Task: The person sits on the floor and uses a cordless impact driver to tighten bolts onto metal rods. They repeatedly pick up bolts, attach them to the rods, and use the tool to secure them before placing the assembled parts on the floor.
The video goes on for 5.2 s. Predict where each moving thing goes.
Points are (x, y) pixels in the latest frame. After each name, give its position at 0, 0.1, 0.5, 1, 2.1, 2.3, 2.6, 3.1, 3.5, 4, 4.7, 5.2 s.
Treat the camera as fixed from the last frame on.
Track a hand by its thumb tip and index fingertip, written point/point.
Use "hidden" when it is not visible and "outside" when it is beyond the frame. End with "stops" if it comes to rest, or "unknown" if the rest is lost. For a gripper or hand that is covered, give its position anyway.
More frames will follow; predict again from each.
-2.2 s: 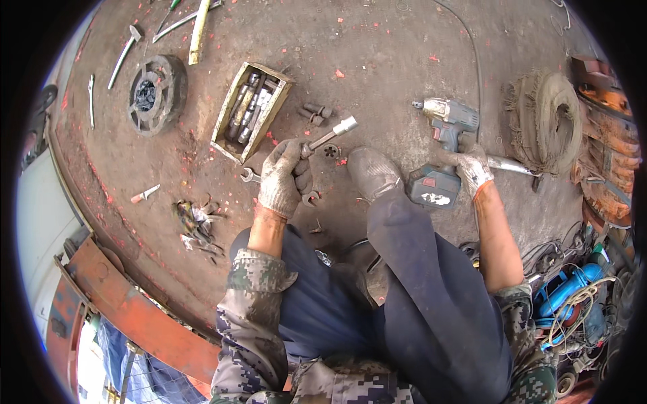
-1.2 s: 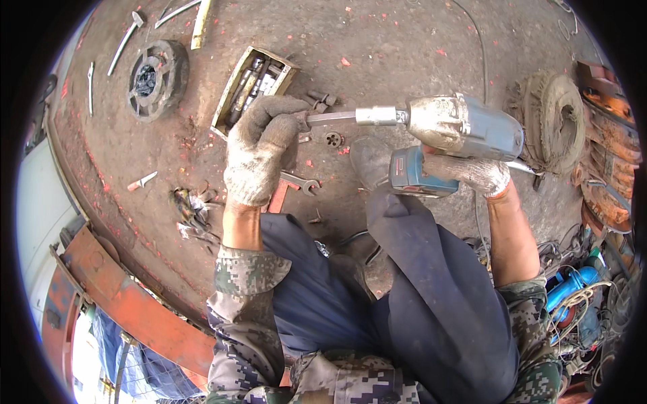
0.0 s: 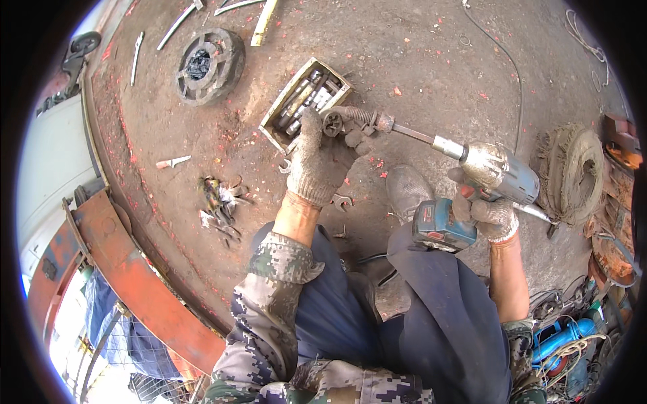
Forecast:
cordless impact driver: (485, 184) (484, 183) (477, 187) (469, 203) (464, 198) (465, 196) (462, 195) (453, 187) (455, 190) (466, 188) (476, 174) (479, 177)
long hex bit with chrome socket: (430, 139) (424, 142) (408, 145) (396, 149) (392, 144) (394, 142) (391, 142) (382, 137) (386, 141) (397, 144) (413, 141) (416, 144)
rusty socket-head bolt: (366, 118) (361, 122) (349, 131) (343, 124) (341, 123) (345, 122) (345, 122) (344, 121) (349, 124) (354, 127) (364, 132) (367, 135)
round threading die: (333, 123) (325, 121) (321, 127) (320, 114) hidden hidden hidden hidden hidden (343, 123) (349, 128) (351, 129)
left hand: (305, 111)/(343, 123) (300, 109)/(340, 120) (306, 102)/(333, 108) (298, 88)/(320, 96) (306, 89)/(325, 98) (315, 87)/(332, 97) (319, 87)/(333, 99) (328, 92)/(339, 103) (336, 95)/(345, 107) (330, 97)/(345, 114) (318, 105)/(349, 109) (313, 108)/(349, 112)
right hand: (470, 210)/(461, 168) (462, 212)/(458, 171) (459, 201)/(454, 177) (462, 214)/(452, 182) (458, 215)/(447, 180) (450, 213)/(445, 178) (446, 204)/(440, 173) (433, 210)/(433, 179) (444, 205)/(436, 176) (443, 205)/(444, 170) (459, 190)/(455, 175) (460, 192)/(455, 174)

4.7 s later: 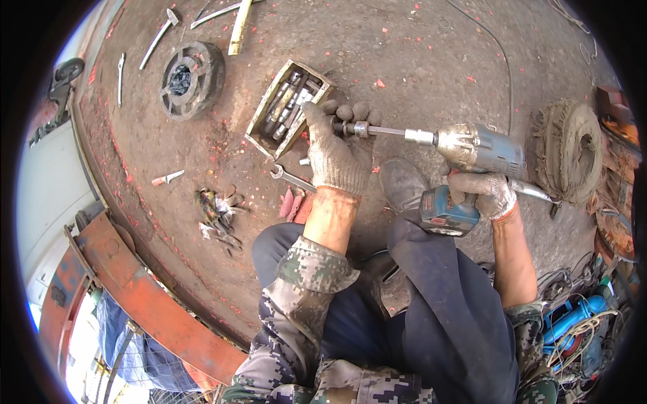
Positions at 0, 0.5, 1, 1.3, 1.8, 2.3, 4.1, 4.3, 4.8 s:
cordless impact driver: (471, 162) (475, 164) (479, 160) (482, 160) (478, 155) (481, 150) stops
long hex bit with chrome socket: (403, 132) (406, 136) (421, 133) (424, 135) (403, 155) (420, 164) (412, 157) (402, 162) (389, 170)
rusty socket-head bolt: (352, 128) (355, 131) (369, 130) (373, 133) (369, 154) (389, 158) (353, 134) stops
rusty socket-head bolt: hidden hidden hidden hidden hidden hidden (322, 167) (323, 169) (347, 159)
round threading die: (335, 126) (336, 127) (347, 130) hidden hidden hidden hidden hidden (341, 173)
left hand: (302, 106)/(334, 107) (297, 109)/(334, 110) (331, 112)/(346, 111) (351, 133)/(356, 125) (352, 152)/(355, 148) (371, 155)/(375, 151) (332, 173)/(313, 169) (328, 172)/(315, 169) (330, 152)/(343, 155)
right hand: (455, 179)/(450, 164) (456, 181)/(450, 163) (468, 177)/(457, 169) (471, 175)/(458, 168) (469, 160)/(463, 159) (415, 176)/(417, 149) (410, 166)/(409, 158) (403, 170)/(398, 158) (386, 176)/(380, 159)

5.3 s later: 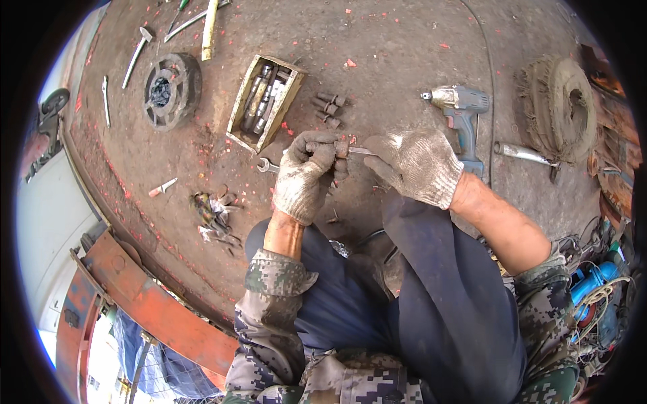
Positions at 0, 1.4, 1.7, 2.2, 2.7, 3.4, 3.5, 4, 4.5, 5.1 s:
long hex bit with chrome socket: (366, 151) hidden (363, 110) (370, 122) (371, 121) (372, 121) (370, 123) (360, 132) (351, 130) (353, 133)
rusty socket-head bolt: (330, 148) hidden (329, 97) (331, 109) (372, 110) (341, 110) (336, 114) (331, 123) (325, 121) (320, 123)
round threading die: hidden hidden (329, 125) (307, 115) (332, 115) (310, 105) (308, 107) (308, 116) (303, 109) hidden
left hand: (328, 148)/(331, 139) (380, 108)/(377, 94) (301, 90)/(331, 87) (289, 107)/(297, 85) (313, 98)/(327, 82) (283, 110)/(318, 85) (281, 108)/(320, 87) (289, 99)/(311, 98) (267, 95)/(309, 93) (268, 87)/(303, 103)
right hand: (375, 165)/(366, 144) (373, 110)/(370, 103) (362, 119)/(372, 111) (367, 129)/(365, 113) (362, 111)/(355, 95) (372, 130)/(362, 110) (368, 132)/(361, 112) (359, 142)/(358, 127) (361, 140)/(355, 124) (359, 152)/(339, 130)

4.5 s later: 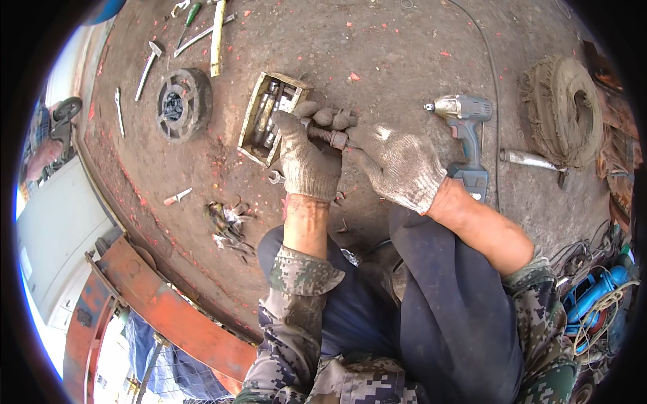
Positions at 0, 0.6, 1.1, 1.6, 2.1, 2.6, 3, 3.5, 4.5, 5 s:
cordless impact driver: (463, 123) (463, 123) (463, 123) (460, 126) (410, 141) (390, 158) (400, 155) (402, 156) (402, 158) (395, 164)
long hex bit with chrome socket: (353, 144) (354, 147) (362, 145) (341, 134) (306, 134) (302, 150) (323, 142) (324, 140) (329, 138) (323, 145)
rusty socket-head bolt: (328, 136) (321, 139) (317, 137) (300, 136) (266, 146) (255, 158) (261, 156) (265, 152) (266, 147) (266, 153)
round threading die: (305, 126) hidden hidden hidden hidden hidden hidden hidden (242, 150) hidden
left hand: (270, 113)/(311, 110) (271, 107)/(304, 121) (271, 108)/(287, 125) (254, 117)/(273, 124) (226, 137)/(248, 140) (212, 148)/(228, 154) (222, 141)/(237, 149) (231, 132)/(243, 141) (217, 145)/(239, 137) (229, 136)/(247, 152)
right hand: (363, 154)/(356, 138) (360, 166)/(340, 145) (399, 132)/(405, 113) (454, 155)/(462, 140) (401, 184)/(395, 145) (385, 196)/(368, 152) (391, 188)/(379, 155) (388, 190)/(379, 154) (391, 184)/(386, 159) (381, 188)/(377, 174)

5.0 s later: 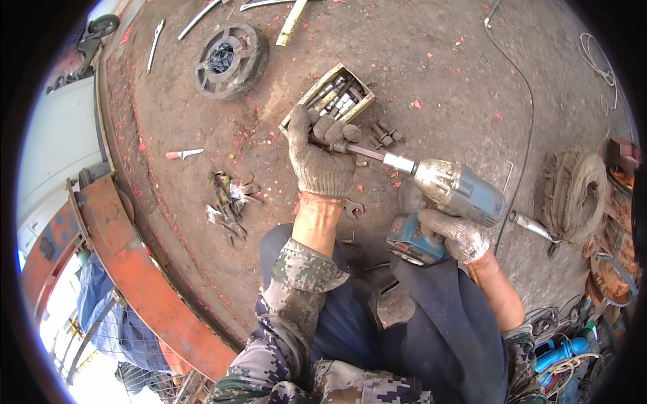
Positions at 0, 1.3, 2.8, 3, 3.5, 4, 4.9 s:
long hex bit with chrome socket: (382, 158) (377, 154) (371, 152) (375, 148) (373, 151) (368, 152) (376, 152)
left hand: (294, 110)/(307, 134) (295, 104)/(308, 124) (286, 108)/(301, 119) (295, 102)/(311, 111) (285, 107)/(304, 113) (289, 106)/(308, 122) (284, 108)/(301, 133)

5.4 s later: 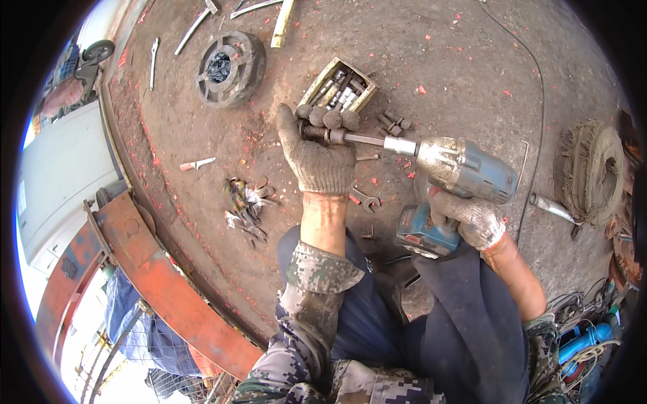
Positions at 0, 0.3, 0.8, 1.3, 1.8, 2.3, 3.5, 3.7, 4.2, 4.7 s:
left hand: (278, 106)/(305, 124) (277, 106)/(303, 126) (287, 105)/(301, 131) (277, 109)/(302, 118) (266, 111)/(306, 113) (282, 105)/(303, 124) (290, 105)/(306, 118) (286, 104)/(305, 117) (291, 108)/(306, 120) (296, 105)/(311, 123)
right hand: (436, 199)/(432, 192) (438, 199)/(434, 182) (436, 205)/(430, 187) (433, 202)/(433, 178) (439, 194)/(432, 182) (434, 198)/(428, 187) (437, 195)/(433, 176) (435, 200)/(431, 182) (440, 204)/(435, 175) (432, 206)/(429, 180)

